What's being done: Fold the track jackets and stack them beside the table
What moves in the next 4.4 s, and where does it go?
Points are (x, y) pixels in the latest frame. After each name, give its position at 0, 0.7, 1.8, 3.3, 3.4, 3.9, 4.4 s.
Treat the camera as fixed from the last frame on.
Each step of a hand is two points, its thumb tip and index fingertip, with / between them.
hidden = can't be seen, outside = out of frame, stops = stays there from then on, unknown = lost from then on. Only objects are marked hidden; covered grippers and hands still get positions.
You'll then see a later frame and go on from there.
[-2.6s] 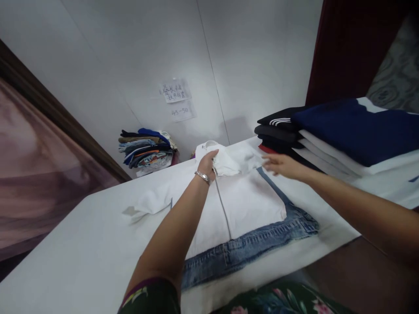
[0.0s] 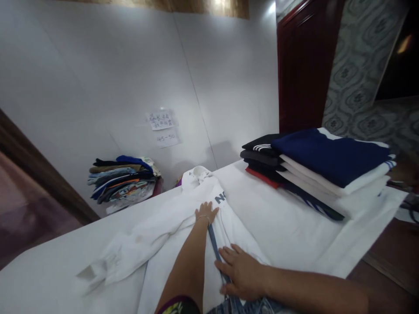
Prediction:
white hooded jacket with denim hem: (200, 244) (201, 252) (209, 250) (206, 253) (205, 259) (204, 265) (203, 255)
left hand: (218, 207)/(213, 200) (218, 204)/(213, 203) (231, 203)/(226, 196) (119, 259)/(113, 265) (117, 256)/(111, 260) (180, 219)/(180, 207) (259, 286)/(263, 274)
right hand: (220, 296)/(213, 262) (231, 293)/(223, 261) (231, 297)/(222, 263) (237, 293)/(226, 265) (237, 293)/(226, 265) (231, 265)/(225, 253) (234, 219)/(228, 230)

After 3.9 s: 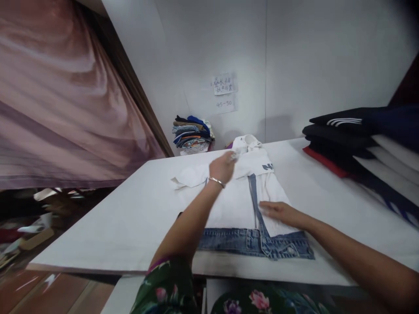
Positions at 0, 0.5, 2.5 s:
left hand: (233, 163)/(233, 155) (285, 231)/(292, 227) (289, 238)/(288, 224)
right hand: (264, 210)/(259, 203) (275, 183)/(267, 189) (266, 148)/(267, 147)

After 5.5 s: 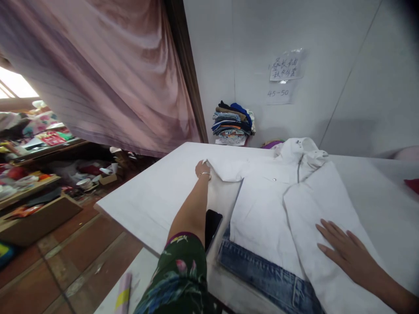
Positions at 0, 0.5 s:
white hooded jacket with denim hem: (288, 218) (286, 227)
left hand: (206, 164)/(207, 162) (289, 223)/(300, 229)
right hand: (322, 249)/(314, 229) (298, 187)/(293, 188)

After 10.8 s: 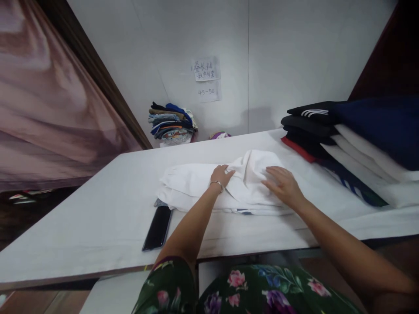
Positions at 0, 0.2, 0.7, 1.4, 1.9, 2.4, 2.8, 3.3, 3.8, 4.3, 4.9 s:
white hooded jacket with denim hem: (229, 185) (229, 184) (230, 182) (225, 183) (224, 185) (226, 187) (228, 187) (222, 185) stops
left hand: (233, 171)/(229, 169) (237, 161)/(235, 165) (240, 164)/(240, 165) (241, 166)/(234, 162) (230, 177)/(227, 170) (236, 163)/(233, 168) (230, 167)/(228, 169) (249, 198)/(253, 190) (242, 197)/(246, 191) (238, 194)/(243, 193) (233, 195)/(239, 194)
right hand: (264, 180)/(264, 171) (254, 170)/(259, 171) (299, 150)/(302, 153) (249, 202)/(240, 197) (250, 188)/(249, 181) (260, 167)/(258, 161) (272, 160)/(270, 158) (284, 206)/(278, 195) (279, 203)/(275, 194) (279, 199)/(277, 200) (279, 199)/(276, 200)

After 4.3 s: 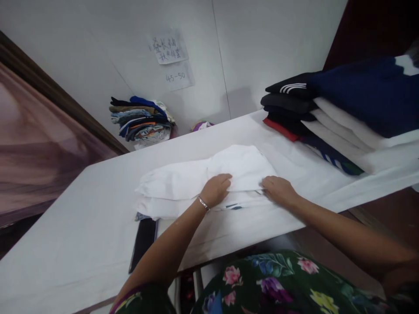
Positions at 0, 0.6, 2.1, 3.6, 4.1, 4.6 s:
white hooded jacket with denim hem: (207, 182) (206, 182) (215, 185) (261, 169) (260, 171) (245, 173)
left hand: (225, 190)/(230, 189) (220, 192)/(226, 190) (217, 163)/(214, 163) (277, 181)/(270, 168) (249, 171)/(246, 168) (263, 165)/(258, 160)
right hand: (266, 187)/(265, 188) (267, 187)/(264, 188) (243, 150)/(242, 144) unknown

